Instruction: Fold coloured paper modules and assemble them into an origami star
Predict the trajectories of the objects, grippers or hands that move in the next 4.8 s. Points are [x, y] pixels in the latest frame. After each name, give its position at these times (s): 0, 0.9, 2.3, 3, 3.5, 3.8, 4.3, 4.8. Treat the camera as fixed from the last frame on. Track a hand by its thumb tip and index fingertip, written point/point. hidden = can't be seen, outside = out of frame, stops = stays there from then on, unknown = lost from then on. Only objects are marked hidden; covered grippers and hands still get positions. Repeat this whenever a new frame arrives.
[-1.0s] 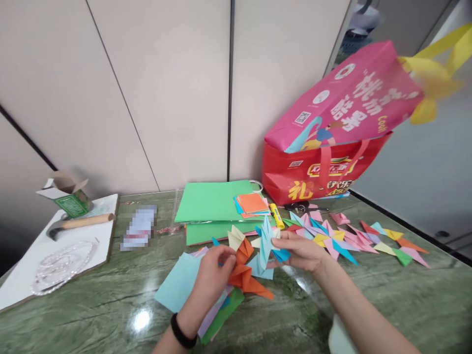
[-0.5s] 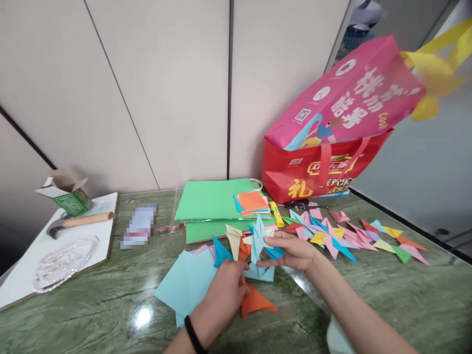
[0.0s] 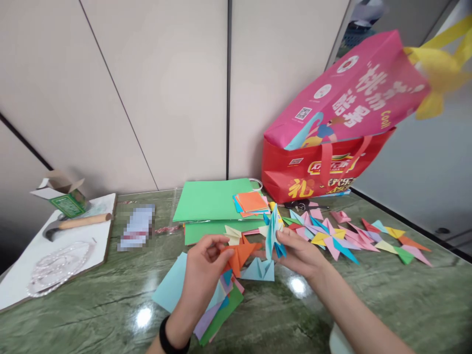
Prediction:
partly assembled origami star: [274, 234] [224, 239] [229, 240] stops
orange folded paper module: [240, 255] [208, 217] [195, 230] [207, 239] [209, 242] [211, 243] [217, 248] [219, 254]
left hand: [235, 249]/[230, 242] [208, 228]/[202, 220] [194, 226]/[185, 223] [207, 235]/[197, 229] [209, 237]/[200, 232] [212, 239]/[203, 235] [216, 240]/[209, 237] [213, 240]/[214, 232]
right hand: [275, 234]/[276, 239] [224, 239]/[226, 238] [230, 238]/[231, 237] [230, 237]/[231, 236] [228, 240]/[227, 238] [226, 241]/[225, 240] stops

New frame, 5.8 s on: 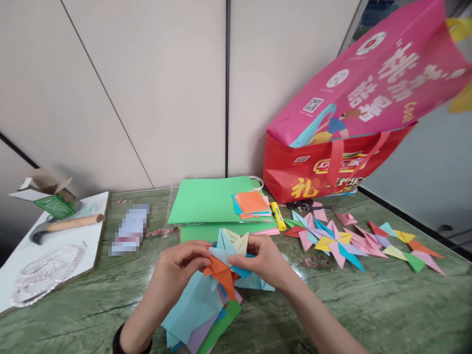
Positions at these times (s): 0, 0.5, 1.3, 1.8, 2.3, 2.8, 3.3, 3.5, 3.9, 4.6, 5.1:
partly assembled origami star: [232, 254] [230, 258] [229, 257] [226, 260] [225, 262] stops
orange folded paper module: [221, 273] [218, 277] [218, 277] [218, 277] [217, 282] [217, 279] stops
left hand: [208, 257]/[213, 258] [210, 255]/[214, 259] [211, 255]/[219, 255] [211, 257]/[216, 265] [212, 262]/[211, 275] [214, 258]/[212, 272] [218, 261]/[211, 273] [216, 252]/[211, 268] [216, 252]/[215, 262] [214, 251]/[213, 262] [214, 257]/[216, 265]
right hand: [228, 261]/[225, 254] [226, 268]/[221, 262] [225, 269]/[222, 262] [226, 268]/[225, 264] unknown

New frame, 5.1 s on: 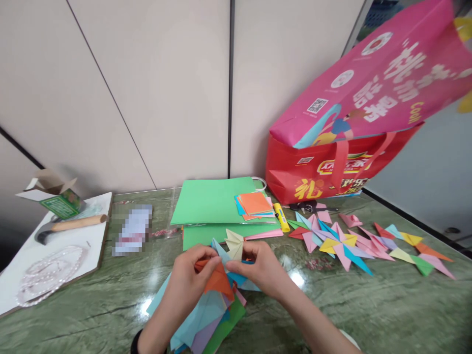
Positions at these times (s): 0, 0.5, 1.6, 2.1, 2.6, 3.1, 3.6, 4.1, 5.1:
partly assembled origami star: [226, 262] [227, 261] [231, 255] [232, 251] [232, 254] [232, 254] [230, 257] [232, 266] [233, 271]
orange folded paper module: [218, 280] [219, 280] [216, 270] [216, 264] [217, 266] [217, 267] [214, 271] [210, 275] [212, 279]
left hand: [219, 258]/[220, 266] [219, 259]/[221, 268] [219, 251]/[214, 253] [219, 252]/[212, 261] [219, 252]/[215, 262] [220, 253]/[212, 263] [224, 258]/[214, 247] [223, 261]/[218, 258] [226, 263]/[219, 249]
right hand: [225, 266]/[232, 268] [226, 267]/[228, 264] [224, 263]/[223, 255] [226, 257]/[225, 251] [225, 262]/[226, 255] [224, 260]/[225, 254] [222, 265]/[221, 257] [224, 270]/[227, 264] [226, 268]/[232, 266]

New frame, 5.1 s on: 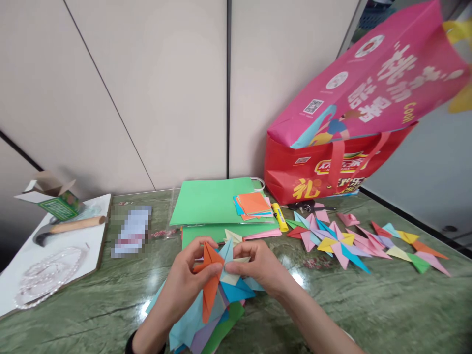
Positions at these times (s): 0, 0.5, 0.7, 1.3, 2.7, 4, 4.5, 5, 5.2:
partly assembled origami star: [232, 270] [232, 271] [232, 270] [236, 281] [250, 251] [251, 248] [249, 254] stops
orange folded paper module: [211, 278] [212, 281] [213, 281] [214, 284] [241, 240] [245, 234] [239, 241] [242, 242] [232, 248]
blue folded paper module: hidden hidden hidden hidden [222, 269] [216, 254] [221, 263] [210, 244] [195, 248]
left hand: [224, 262]/[218, 249] [225, 262]/[214, 255] [225, 262]/[214, 254] [227, 263]/[223, 268] [214, 254]/[211, 246] [210, 240]/[212, 243] [223, 252]/[225, 247] [218, 249]/[220, 260] [204, 241]/[205, 251]
right hand: [224, 268]/[231, 266] [224, 269]/[231, 264] [224, 269]/[232, 263] [222, 284]/[226, 277] [248, 240]/[250, 236] [251, 233]/[250, 235] [245, 241]/[239, 239] [247, 243]/[240, 239] [238, 250]/[237, 243]

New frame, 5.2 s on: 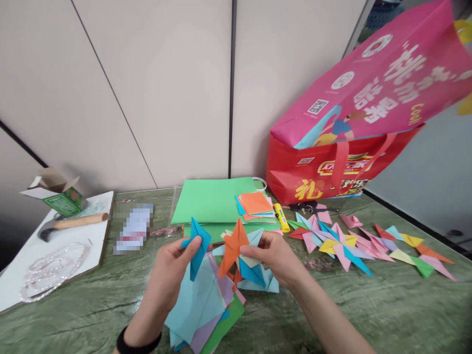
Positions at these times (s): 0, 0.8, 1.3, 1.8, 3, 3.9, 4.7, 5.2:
partly assembled origami star: [248, 256] [244, 258] [242, 259] [240, 263] [237, 263] [238, 262] stops
blue folded paper module: [197, 246] [204, 255] [206, 255] [211, 259] [217, 263] [219, 262] [223, 267] [225, 269]
left hand: [205, 240]/[207, 249] [213, 249]/[209, 249] [214, 247]/[209, 251] [216, 251]/[208, 262] [221, 253]/[210, 258] [219, 248]/[212, 260] [217, 249]/[216, 239] [218, 252]/[217, 244]
right hand: [240, 249]/[238, 242] [235, 253]/[233, 243] [231, 257]/[231, 247] [230, 256]/[229, 248] [228, 259]/[229, 253] [230, 259]/[230, 251] [232, 257]/[233, 253] [233, 258]/[235, 256]

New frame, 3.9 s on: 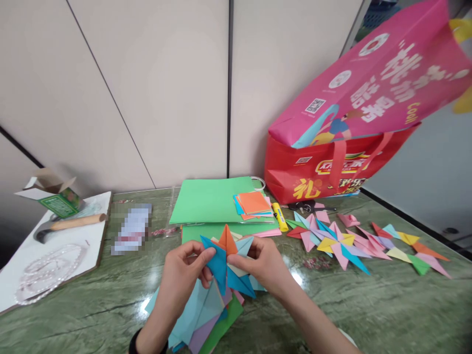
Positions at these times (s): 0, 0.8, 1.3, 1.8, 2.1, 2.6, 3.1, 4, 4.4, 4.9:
partly assembled origami star: [236, 263] [238, 263] [239, 264] [239, 268] [239, 269] [240, 270] [238, 272] [236, 271] stops
orange folded paper module: [227, 244] [229, 245] [229, 246] [228, 251] [227, 252] [229, 252] [228, 254] [225, 255] stops
blue folded paper module: [217, 263] [220, 267] [223, 270] [222, 275] [222, 278] stops
left hand: [217, 248]/[210, 261] [215, 250]/[214, 239] [215, 253]/[215, 245] [212, 261]/[210, 259] [212, 260]/[207, 262] [215, 256]/[217, 259] [216, 255]/[221, 256] [216, 259]/[222, 265] [217, 259]/[218, 270] [220, 261]/[223, 272]
right hand: [227, 260]/[227, 251] [229, 258]/[231, 253] [231, 259]/[233, 256] [229, 265]/[227, 256] [230, 267]/[228, 258] [231, 270]/[229, 263] [230, 270]/[229, 268] stops

